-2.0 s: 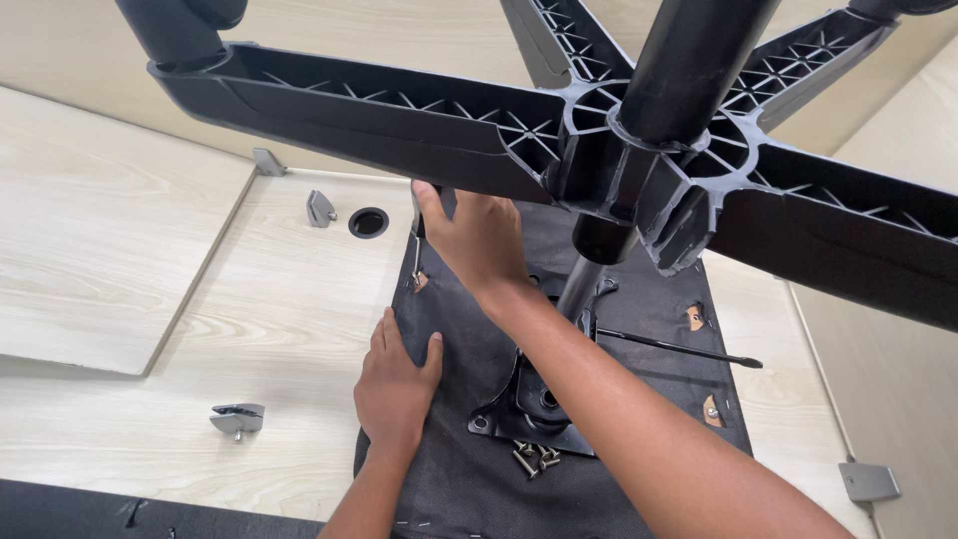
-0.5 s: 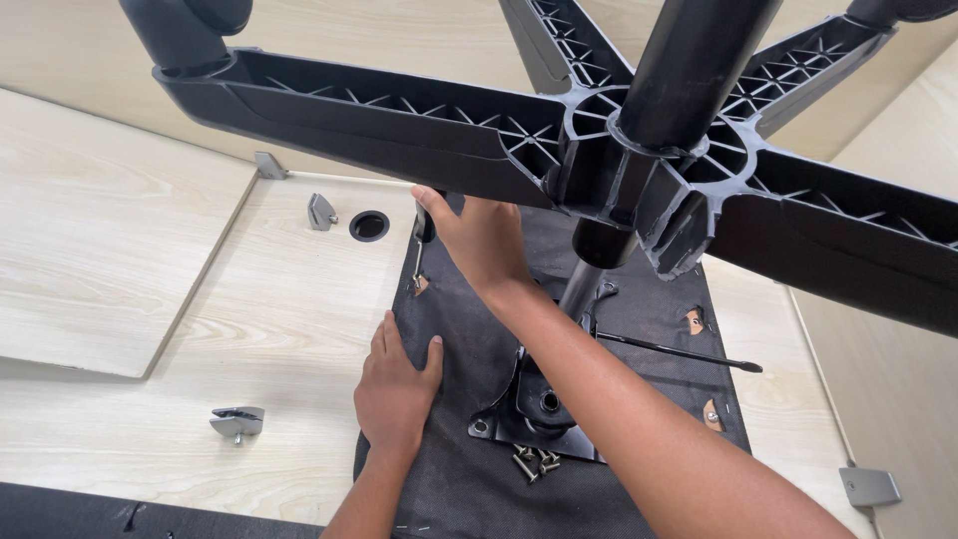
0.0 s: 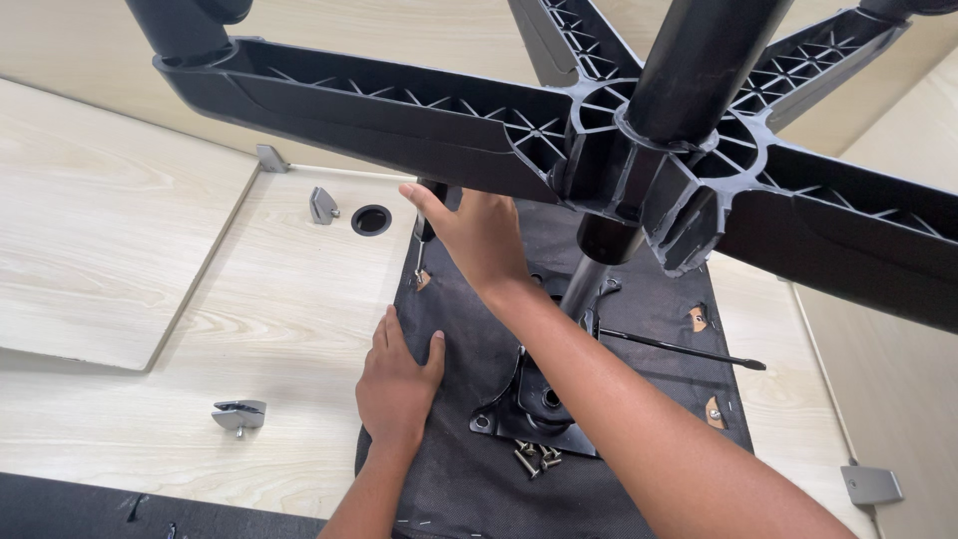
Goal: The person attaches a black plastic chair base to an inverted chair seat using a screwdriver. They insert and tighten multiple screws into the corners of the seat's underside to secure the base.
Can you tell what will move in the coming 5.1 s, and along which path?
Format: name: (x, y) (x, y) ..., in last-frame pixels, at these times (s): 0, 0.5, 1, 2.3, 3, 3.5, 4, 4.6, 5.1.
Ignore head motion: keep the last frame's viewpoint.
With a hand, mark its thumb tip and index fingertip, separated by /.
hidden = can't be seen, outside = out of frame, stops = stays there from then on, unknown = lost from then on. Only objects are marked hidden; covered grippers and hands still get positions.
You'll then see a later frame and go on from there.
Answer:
black-handled screwdriver: (424, 226) (421, 226) (420, 226) (423, 226) (423, 225) (420, 227) (420, 222) (444, 217) (520, 266)
left hand: (439, 338)/(385, 315) (440, 339)/(386, 313) (441, 339)/(386, 316) (440, 336)/(385, 313) (441, 337)/(385, 313) (440, 337)/(386, 314) (441, 336)/(387, 311) (426, 273)/(417, 271) (436, 280)/(413, 257)
right hand: (403, 193)/(435, 201) (403, 197)/(428, 196) (397, 206)/(434, 203) (404, 194)/(429, 207) (408, 195)/(427, 203) (401, 207)/(427, 218) (418, 198)/(424, 207) (444, 188)/(449, 218) (503, 242)/(491, 223)

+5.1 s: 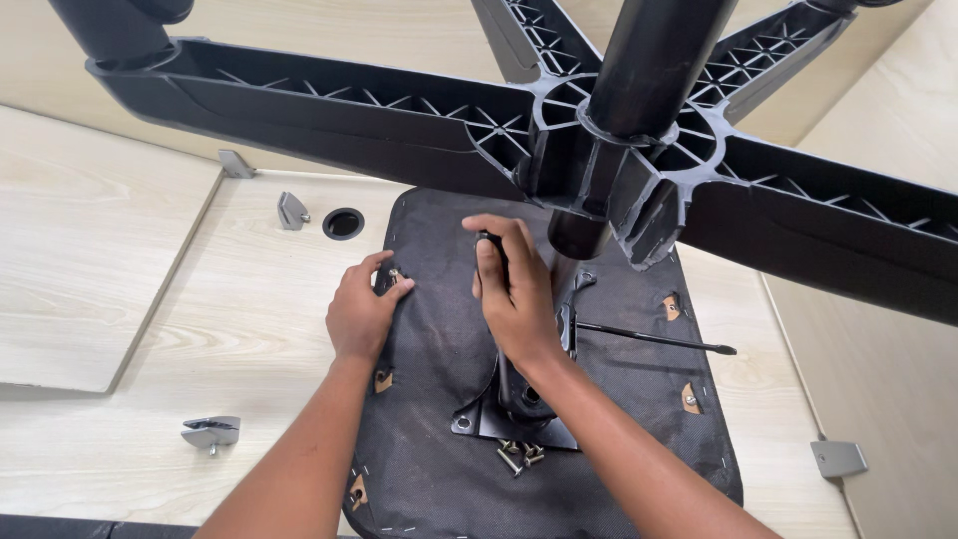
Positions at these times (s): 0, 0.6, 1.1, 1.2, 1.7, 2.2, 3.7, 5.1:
black-handled screwdriver: (494, 266) (509, 355) (510, 356) (509, 355) (520, 359) (580, 398) (777, 371) (746, 362)
metal screw: (394, 274) (392, 279) (395, 275) (393, 274) (431, 302) (464, 384) (451, 391) (451, 391)
left hand: (412, 282)/(388, 259) (406, 284)/(394, 274) (412, 285)/(393, 277) (404, 280)/(392, 277) (434, 320)/(426, 311) (467, 394)/(466, 374) (682, 460)/(681, 384) (651, 461)/(631, 364)
right hand: (476, 242)/(463, 224) (460, 291)/(443, 298) (461, 290)/(444, 298) (460, 288)/(444, 297) (447, 319)/(448, 297) (489, 340)/(523, 360) (830, 315)/(818, 330) (745, 324)/(785, 303)

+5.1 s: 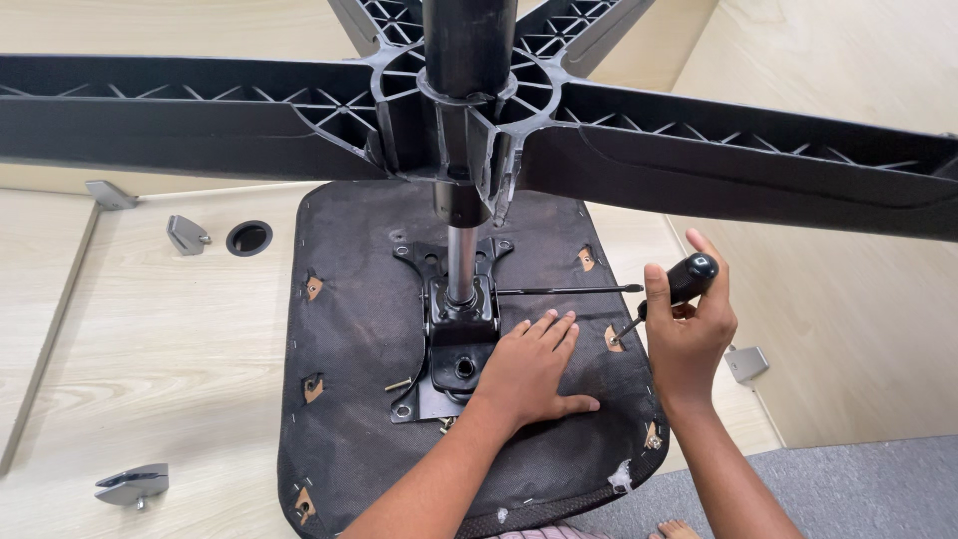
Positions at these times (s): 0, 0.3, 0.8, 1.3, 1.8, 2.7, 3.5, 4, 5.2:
left hand: (598, 412)/(569, 325) (597, 413)/(570, 326) (596, 414)/(569, 328) (597, 392)/(576, 322) (652, 324)/(651, 318) (652, 331)/(640, 309) (587, 408)/(574, 339) stops
right hand: (651, 265)/(684, 239) (652, 274)/(677, 266) (671, 268)/(691, 255) (674, 262)/(686, 232) (681, 273)/(706, 261) (675, 271)/(701, 251) (662, 271)/(715, 244) (705, 276)/(726, 253) (699, 263)/(729, 240)

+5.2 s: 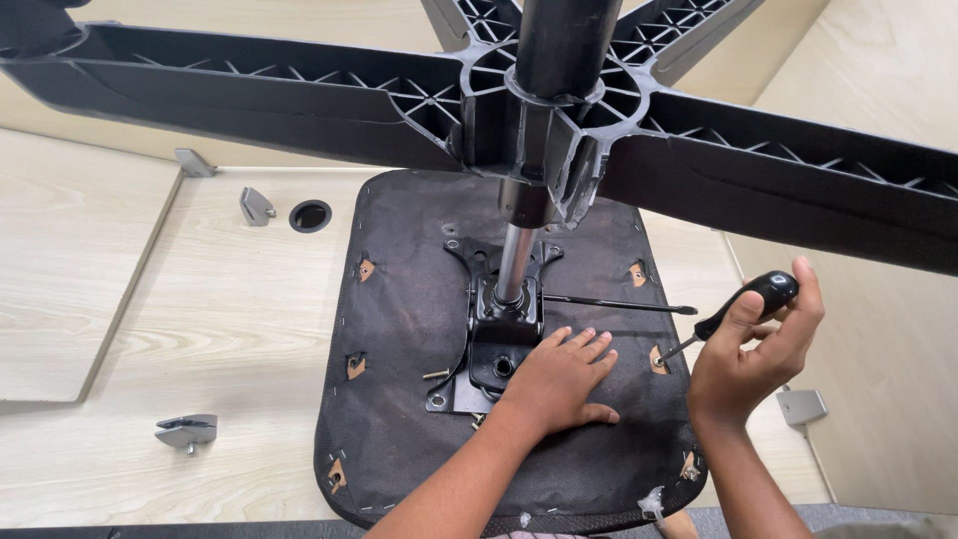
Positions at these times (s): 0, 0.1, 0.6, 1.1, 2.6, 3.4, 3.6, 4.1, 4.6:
right hand: (759, 283)/(794, 263) (774, 299)/(802, 269) (753, 305)/(812, 280) (758, 290)/(792, 269) (760, 297)/(782, 268) (735, 293)/(802, 282) (758, 284)/(805, 270) (752, 280)/(795, 265) (743, 281)/(787, 262)

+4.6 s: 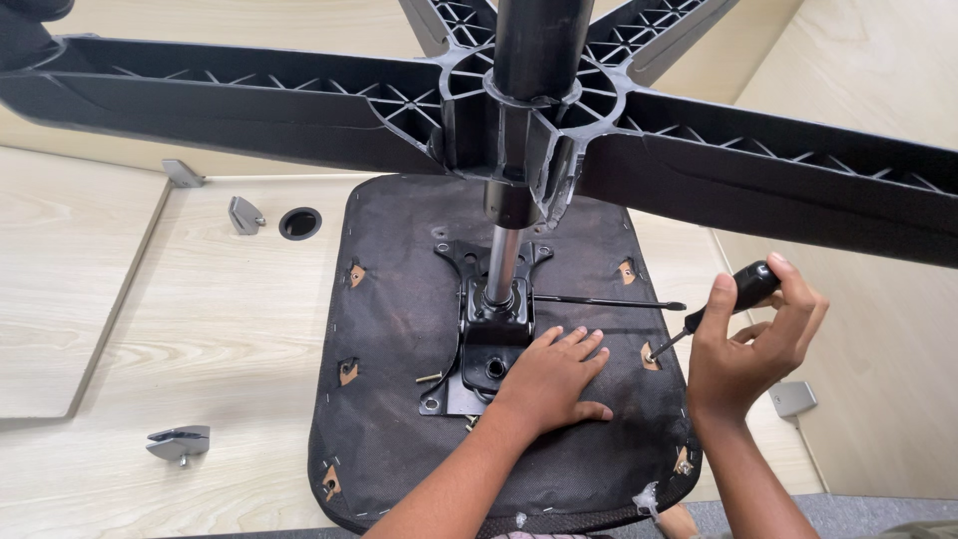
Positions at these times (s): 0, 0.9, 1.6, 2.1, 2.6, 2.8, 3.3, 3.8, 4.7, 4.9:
right hand: (729, 277)/(771, 257) (761, 299)/(783, 263) (722, 284)/(773, 275) (733, 280)/(773, 270) (760, 284)/(784, 261) (723, 281)/(774, 270) (727, 277)/(773, 257) (731, 274)/(785, 257) (731, 282)/(774, 265) (754, 276)/(775, 246)

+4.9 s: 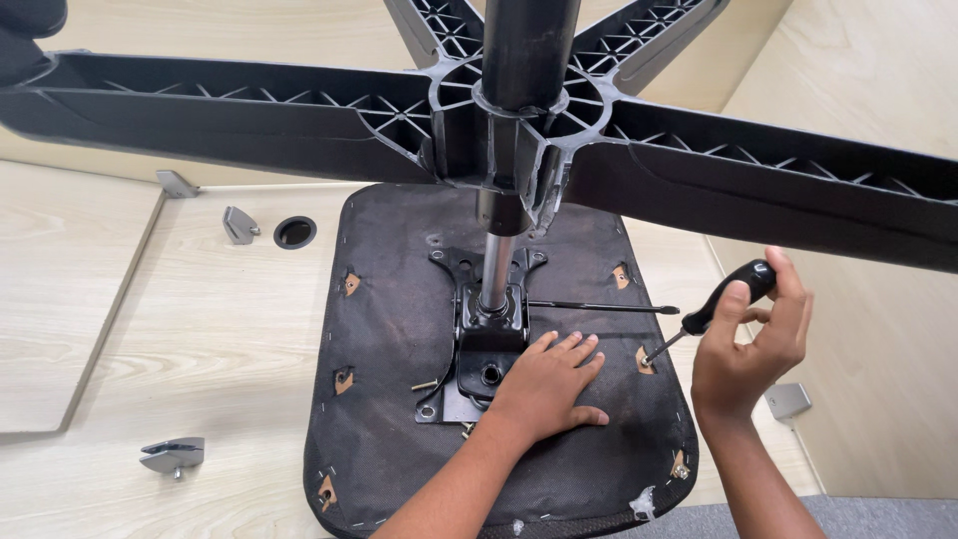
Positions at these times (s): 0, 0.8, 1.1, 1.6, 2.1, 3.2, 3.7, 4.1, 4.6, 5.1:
right hand: (744, 278)/(764, 248) (743, 293)/(773, 255) (732, 285)/(768, 269) (728, 283)/(769, 268) (728, 283)/(767, 265) (743, 298)/(791, 261) (730, 283)/(777, 279) (743, 297)/(769, 266) (722, 290)/(773, 273) (716, 276)/(768, 258)

